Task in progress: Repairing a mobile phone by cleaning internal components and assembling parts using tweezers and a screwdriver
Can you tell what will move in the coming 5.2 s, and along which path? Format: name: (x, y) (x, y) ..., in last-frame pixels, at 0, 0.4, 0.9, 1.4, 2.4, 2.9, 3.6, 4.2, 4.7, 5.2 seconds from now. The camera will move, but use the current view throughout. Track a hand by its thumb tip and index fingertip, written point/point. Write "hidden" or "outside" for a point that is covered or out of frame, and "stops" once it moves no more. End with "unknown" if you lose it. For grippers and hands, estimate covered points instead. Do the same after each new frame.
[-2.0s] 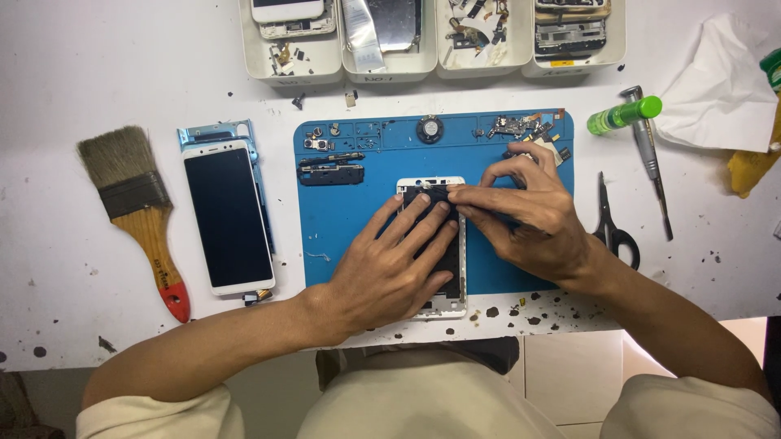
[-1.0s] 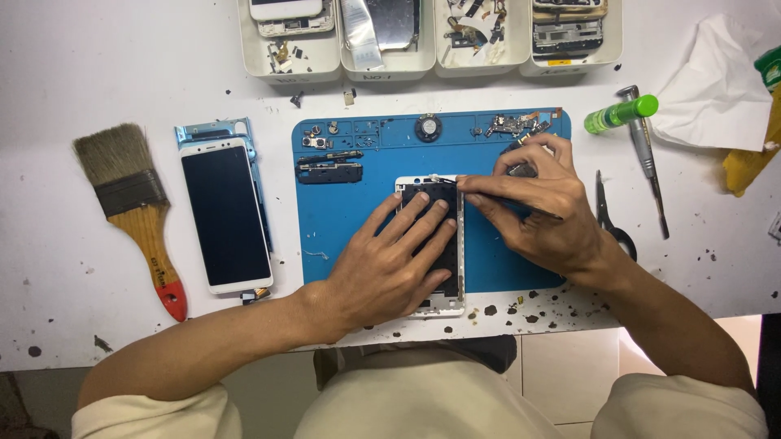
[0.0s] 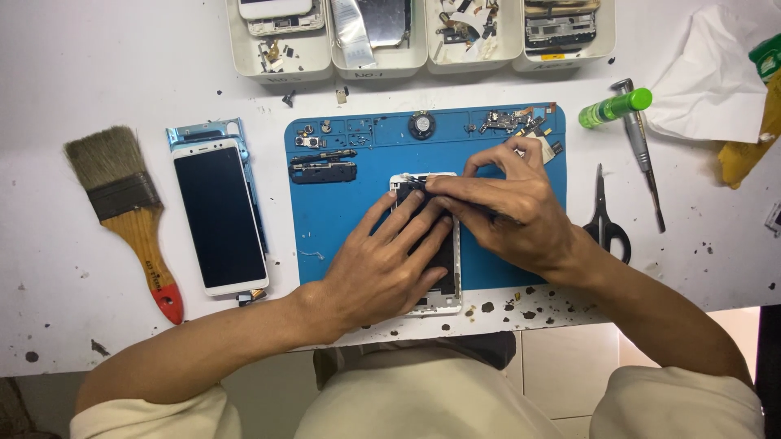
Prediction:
black tweezers: (472, 202) (459, 207) (488, 202) (510, 200) (500, 200) (518, 194) (620, 245) (651, 213) (521, 189) (518, 189)
small white cotton wad: (405, 178) (396, 180) (423, 178) (445, 174) (442, 177) (441, 179) (538, 206) (561, 179) (442, 173) (449, 176)
black-handled scissors: (603, 221) (603, 221) (603, 221) (603, 221) (603, 221) (603, 221) (603, 221) (637, 176) (657, 200) (657, 200)
right hand: (443, 190)/(431, 184) (433, 197)/(419, 188) (461, 189)/(447, 185) (482, 186)/(471, 187) (465, 189)/(457, 187) (486, 183)/(479, 179) (592, 238)/(592, 221) (618, 201)/(618, 187) (484, 182)/(475, 175) (484, 183)/(475, 178)

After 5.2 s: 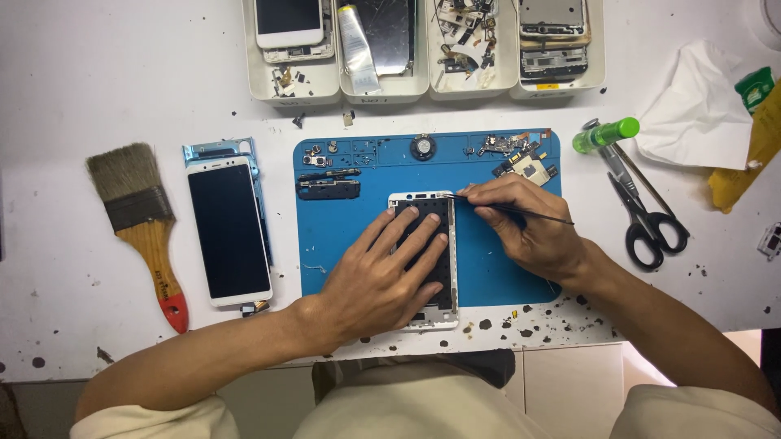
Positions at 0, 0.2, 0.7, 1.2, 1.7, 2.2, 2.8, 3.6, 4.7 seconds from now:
black tweezers: (512, 209) (511, 209) (503, 216) (505, 207) (503, 208) (502, 208) (500, 209) (489, 208) (490, 209)
small white cotton wad: (447, 195) (443, 192) (439, 191) (437, 193) (434, 194) (431, 194) (429, 194) (419, 195) (421, 193)
right hand: (480, 202)/(472, 198) (478, 204)/(468, 199) (470, 208)/(461, 205) (476, 199)/(465, 197) (473, 199)/(463, 197) (469, 201)/(459, 197) (467, 201)/(456, 194) (457, 202)/(447, 194) (458, 201)/(447, 197)

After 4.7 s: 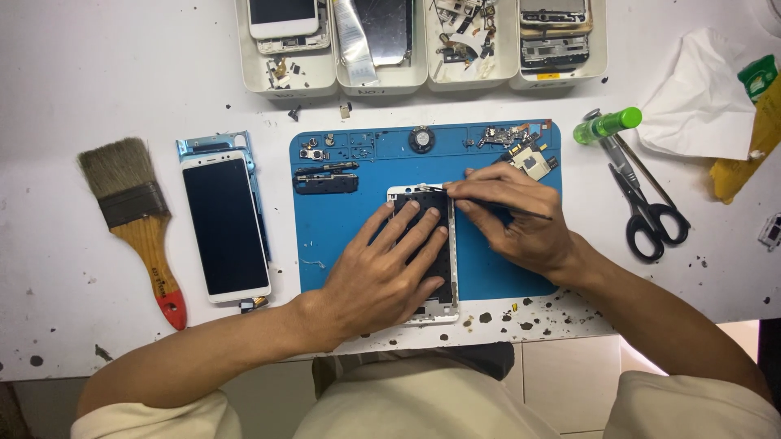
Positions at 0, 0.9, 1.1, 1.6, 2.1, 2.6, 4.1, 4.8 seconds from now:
black tweezers: (491, 202) (490, 203) (502, 199) (495, 204) (511, 201) (511, 198) (503, 203) (497, 209)
small white cotton wad: (421, 187) (422, 187) (432, 187) (427, 185) (442, 185) (438, 185) (430, 187) (430, 187)
right hand: (459, 194)/(447, 190) (456, 197)/(444, 192) (463, 190)/(454, 186) (460, 200)/(450, 197) (479, 197)/(469, 194) (474, 194)/(467, 189) (468, 195)/(458, 194) (462, 198)/(454, 198)

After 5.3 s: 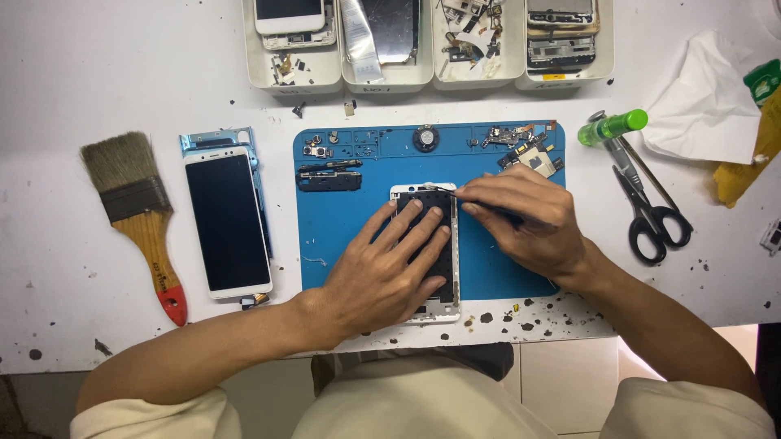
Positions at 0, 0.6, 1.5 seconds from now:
black tweezers: (494, 207) (517, 201) (520, 190)
small white cotton wad: (430, 185) (448, 186) (446, 187)
right hand: (463, 201)/(454, 197) (488, 192)/(481, 190) (488, 191)/(482, 184)

